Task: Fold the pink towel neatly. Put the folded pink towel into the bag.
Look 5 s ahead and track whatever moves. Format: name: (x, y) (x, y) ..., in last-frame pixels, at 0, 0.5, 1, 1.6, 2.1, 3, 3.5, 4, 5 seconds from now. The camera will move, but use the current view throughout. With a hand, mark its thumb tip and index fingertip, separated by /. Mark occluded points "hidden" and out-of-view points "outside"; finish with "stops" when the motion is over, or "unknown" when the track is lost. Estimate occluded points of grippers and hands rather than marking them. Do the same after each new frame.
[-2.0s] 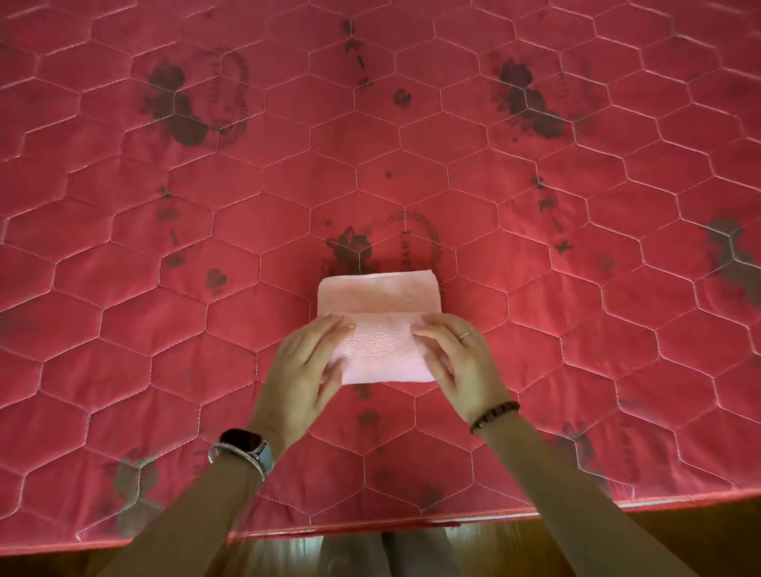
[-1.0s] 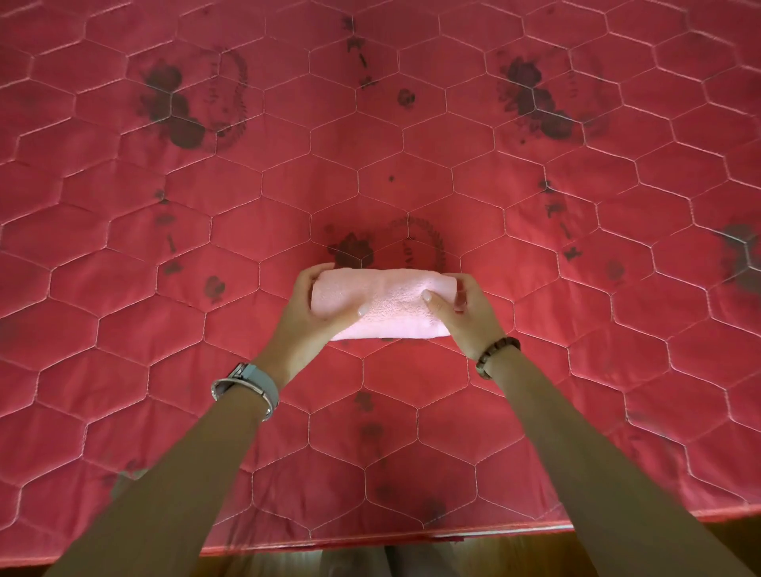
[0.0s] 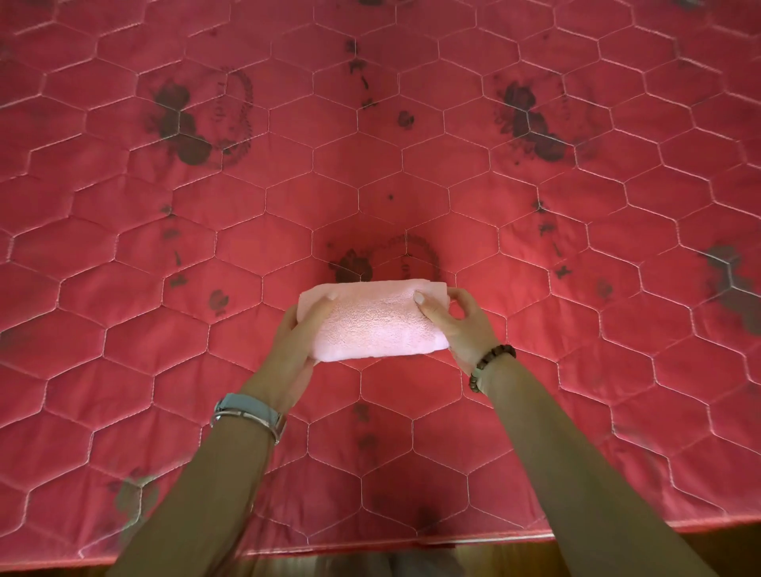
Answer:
pink towel: (375, 320) (348, 354) outside hidden hidden hidden hidden hidden hidden
left hand: (335, 297)/(331, 290) (271, 316)/(267, 313) unknown
right hand: (412, 294)/(423, 296) (417, 326)/(424, 318) outside/(304, 496) unknown

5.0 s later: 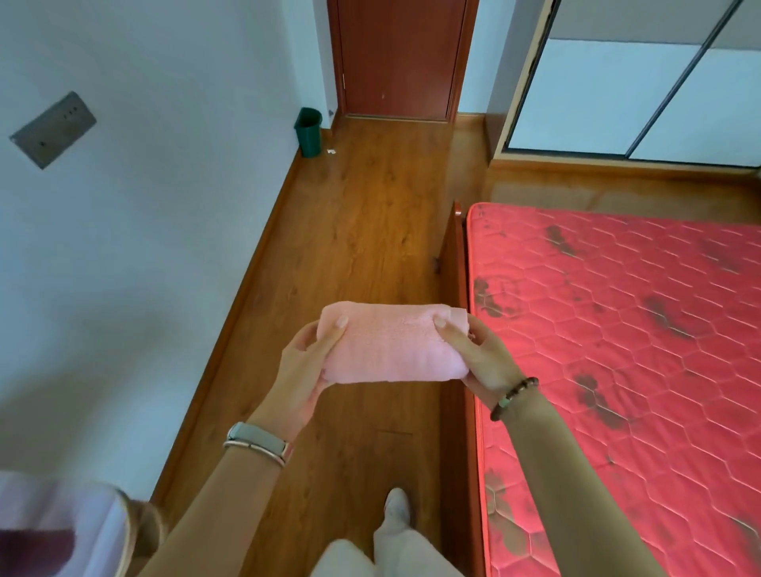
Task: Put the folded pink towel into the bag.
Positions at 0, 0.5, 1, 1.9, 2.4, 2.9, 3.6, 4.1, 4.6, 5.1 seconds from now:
pink towel: (392, 343) (405, 243) (393, 148) (426, 72) (431, 48) (432, 26) (475, 32) (533, 21) (598, 28) (663, 20)
left hand: (338, 330)/(344, 323) (364, 224)/(367, 223) (362, 131)/(365, 131) (403, 63)/(404, 61) (415, 27)/(409, 41) unknown
right hand: (434, 321)/(432, 314) (441, 227)/(439, 229) (421, 132)/(421, 144) (450, 57)/(449, 70) (453, 41)/(453, 49) (452, 12)/(454, 28) (493, 13)/(496, 30) (552, 10)/(552, 28) (615, 19)/(611, 40) (677, 17)/(673, 35)

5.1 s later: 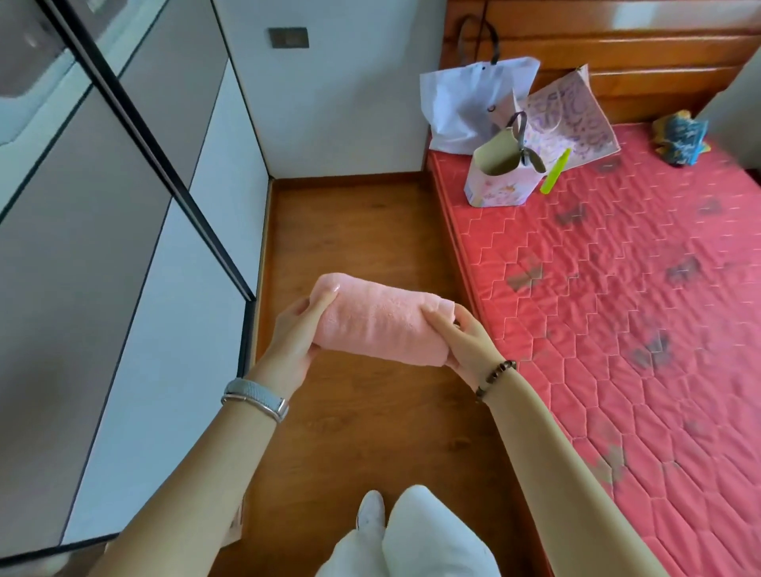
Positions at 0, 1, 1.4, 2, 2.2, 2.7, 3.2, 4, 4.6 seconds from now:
pink towel: (382, 320) (423, 157) (429, 133) (427, 75) (435, 76) (463, 72) (500, 80) (505, 112) (484, 134)
left hand: (336, 281)/(337, 292) (388, 127)/(388, 145) (399, 110)/(398, 126) (411, 39)/(412, 55) (421, 41)/(421, 58) (454, 44)/(452, 61) (495, 53)/(492, 72) (513, 92)/(511, 109) (495, 123)/(481, 145)
right hand: (423, 304)/(422, 306) (456, 139)/(454, 148) (458, 118)/(458, 122) (451, 67)/(455, 85) (457, 71)/(460, 86) (485, 69)/(484, 77) (518, 76)/(518, 87) (516, 111)/(511, 125) (483, 134)/(479, 144)

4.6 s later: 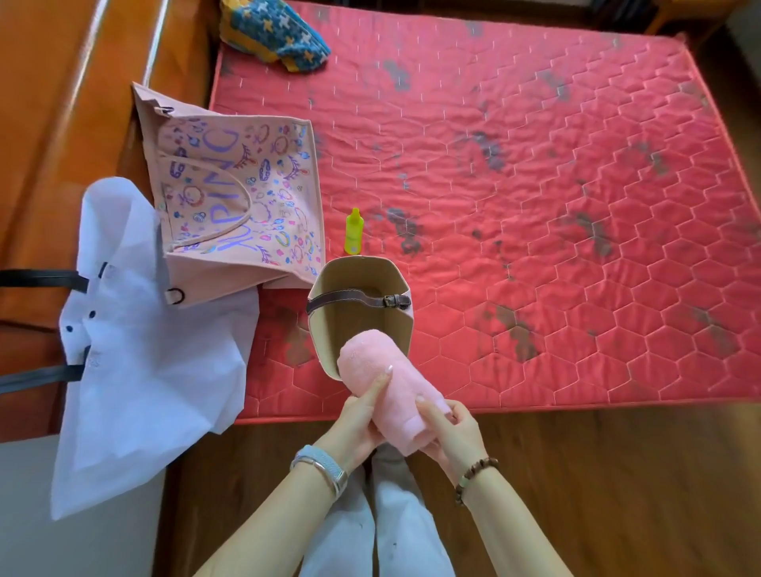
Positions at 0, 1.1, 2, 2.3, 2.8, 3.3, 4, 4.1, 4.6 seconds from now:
pink towel: (394, 390) (370, 354) (355, 326) stops
left hand: (396, 372)/(397, 392) (356, 338)/(365, 350) (342, 329)/(341, 322) (345, 330)/(338, 324) (343, 320)/(333, 307) (336, 306)/(351, 312) (329, 322)/(334, 326) (324, 325)/(331, 326) (282, 315)/(293, 303)
right hand: (417, 405)/(425, 409) (378, 338)/(375, 355) (360, 320)/(362, 322) (360, 326)/(365, 322) (362, 323)/(376, 309) (366, 303)/(361, 312) (382, 315)/(369, 319) (390, 315)/(374, 319) (432, 281)/(399, 282)

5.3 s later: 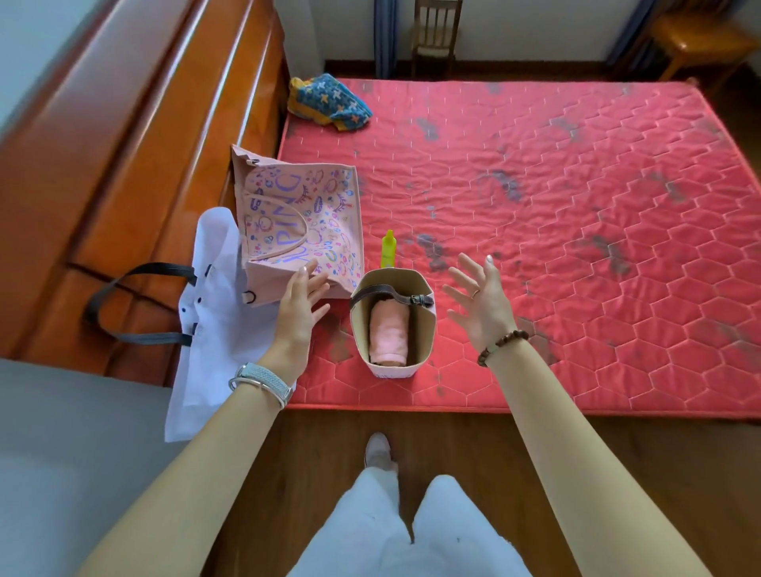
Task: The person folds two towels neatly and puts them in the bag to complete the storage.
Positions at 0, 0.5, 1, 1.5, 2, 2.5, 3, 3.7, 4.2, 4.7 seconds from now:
left hand: (302, 267)/(318, 260) (345, 306)/(359, 291) (501, 357)/(519, 344) outside outside outside outside outside outside outside
right hand: (485, 258)/(454, 256) (575, 309)/(532, 297) outside/(728, 403) outside outside outside outside outside outside outside

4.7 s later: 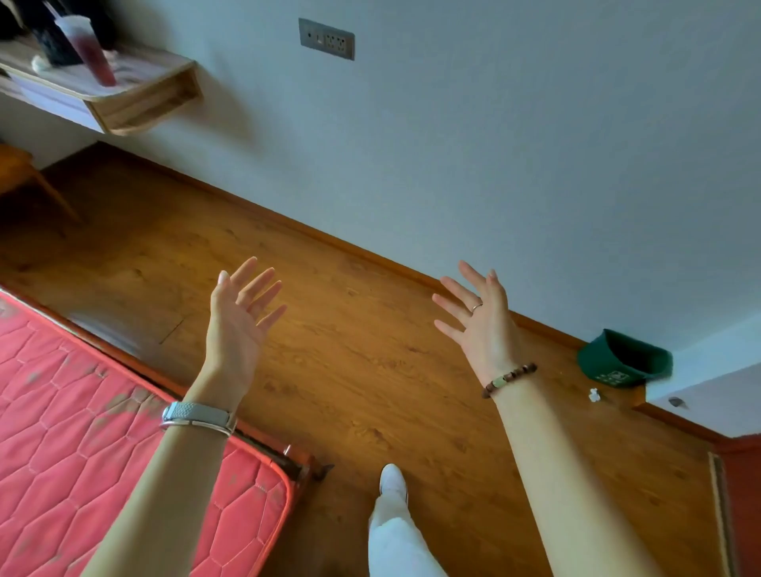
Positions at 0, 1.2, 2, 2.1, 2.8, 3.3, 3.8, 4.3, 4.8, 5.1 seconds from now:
left hand: (228, 271)/(258, 258) (162, 175)/(171, 176) outside/(5, 170) outside outside outside outside outside outside outside
right hand: (489, 270)/(456, 263) (334, 114)/(316, 125) (159, 73)/(140, 86) (138, 66)/(120, 80) (34, 25)/(18, 41) outside outside outside outside outside

